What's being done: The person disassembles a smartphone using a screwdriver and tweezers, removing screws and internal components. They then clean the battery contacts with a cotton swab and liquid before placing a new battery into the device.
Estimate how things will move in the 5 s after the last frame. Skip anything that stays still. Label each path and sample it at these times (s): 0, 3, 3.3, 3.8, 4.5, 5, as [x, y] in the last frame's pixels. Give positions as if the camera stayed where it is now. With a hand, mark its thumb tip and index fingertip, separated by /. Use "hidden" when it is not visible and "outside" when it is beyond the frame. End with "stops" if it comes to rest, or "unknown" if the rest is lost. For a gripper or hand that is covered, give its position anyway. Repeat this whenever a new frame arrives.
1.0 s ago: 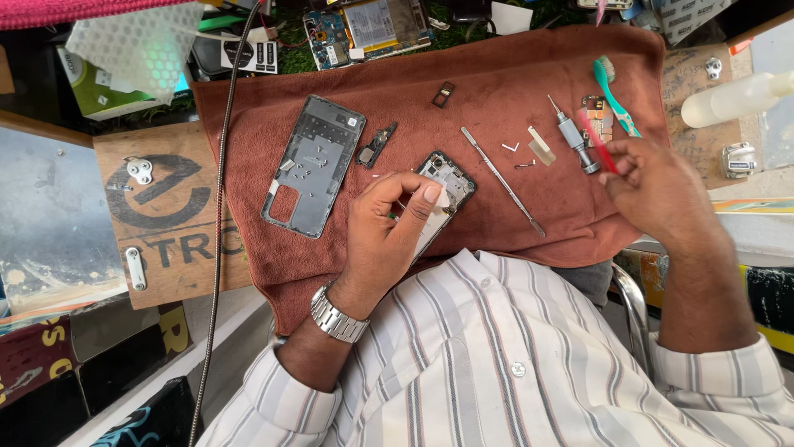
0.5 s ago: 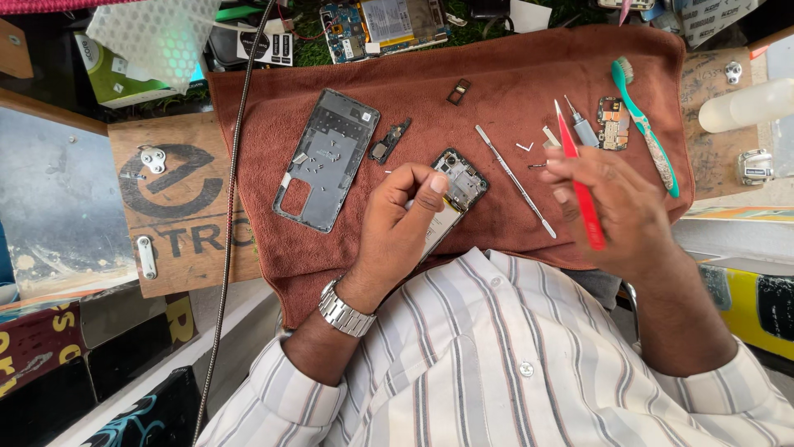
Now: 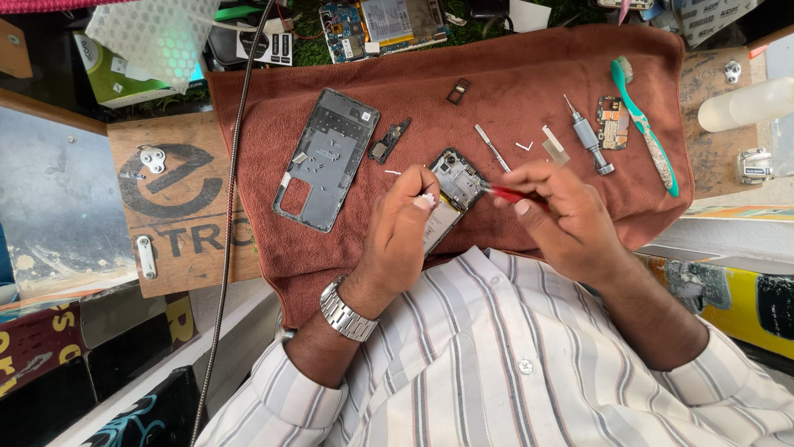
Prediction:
red tweezers: [511, 195] hidden [562, 41] [538, 184] [598, 175] [584, 182]
white cloth scrap with zigzag edge: [428, 199] hidden hidden hidden [501, 133] [501, 133]
white cleaning cloth piece: hidden hidden [524, 39] [495, 176] [523, 191] [528, 194]
left hand: [424, 197]/[430, 207] [427, 175]/[426, 167] [432, 180]/[436, 162] [468, 163]/[463, 124] [513, 187]/[518, 181] [524, 193]/[525, 191]
right hand: [520, 204]/[512, 185] [527, 44]/[524, 41] [581, 66]/[577, 62] [557, 190]/[545, 186] [605, 179]/[600, 167] [586, 194]/[583, 170]

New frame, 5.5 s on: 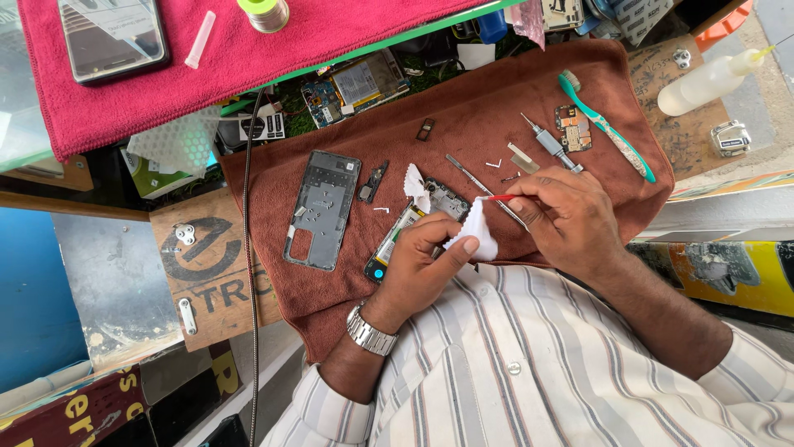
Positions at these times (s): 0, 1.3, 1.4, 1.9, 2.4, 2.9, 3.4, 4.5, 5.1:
red tweezers: [509, 197] [500, 225] [500, 223] [487, 225] [481, 223] [476, 224] [472, 221] [456, 253] [459, 268]
white cleaning cloth piece: [476, 232] [462, 217] [460, 211] [443, 221] [431, 224] [427, 227] [432, 226] [420, 218] [441, 247]
translucent squeeze bottle with yellow nozzle: [703, 83] [703, 83] [703, 83] [703, 83] [703, 83] [703, 83] hidden [700, 73] [540, 146]
left hand: [477, 242]/[475, 243] [459, 224]/[467, 211] [458, 221]/[463, 211] [438, 216]/[449, 198] [451, 219]/[454, 213] [454, 222]/[449, 216] [459, 221]/[445, 221] [435, 219]/[428, 219] [465, 247]/[454, 243]
right hand: [510, 203]/[512, 193] [491, 226]/[486, 222] [493, 223]/[487, 217] [487, 228]/[482, 228] [487, 229]/[481, 228] [485, 235]/[482, 226] [470, 233]/[469, 221] [664, 84]/[730, 49] [528, 144]/[529, 114]

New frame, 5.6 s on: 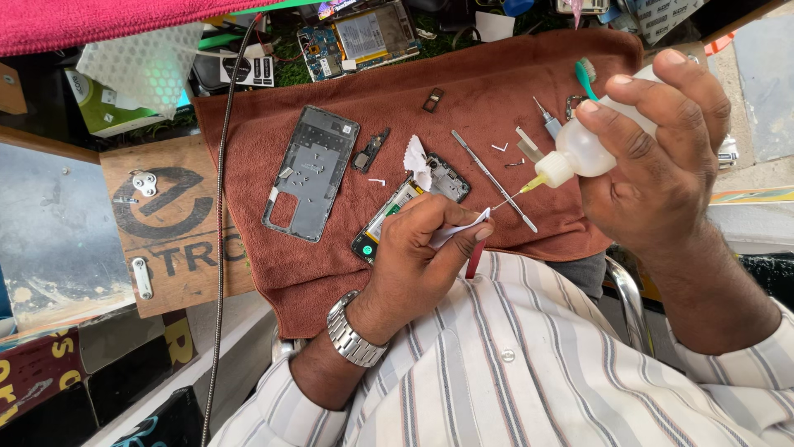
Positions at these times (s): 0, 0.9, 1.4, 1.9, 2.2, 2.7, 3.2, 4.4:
red tweezers: [476, 253] [465, 238] [453, 232] [475, 224] [518, 176] [510, 186] [525, 188] [519, 200]
white cleaning cloth piece: [459, 230] [438, 204] [415, 193] [422, 206] [454, 193] [474, 199] [491, 204] [458, 205]
translucent squeeze bottle with yellow nozzle: [598, 137] [706, 93] [704, 107] stops
left hand: [487, 231]/[471, 230] [464, 206]/[451, 210] [435, 192]/[426, 191] [417, 183]/[415, 187] [464, 204]/[468, 202] [484, 222]/[471, 231] [492, 247]/[483, 237] [434, 231]/[410, 165]
right hand: [575, 136]/[580, 117] [662, 100]/[722, 67] [720, 125]/[791, 123] [451, 221]/[448, 204] [515, 176]/[505, 169] [499, 182]/[488, 183] [511, 194]/[510, 200] [503, 200]/[488, 206]

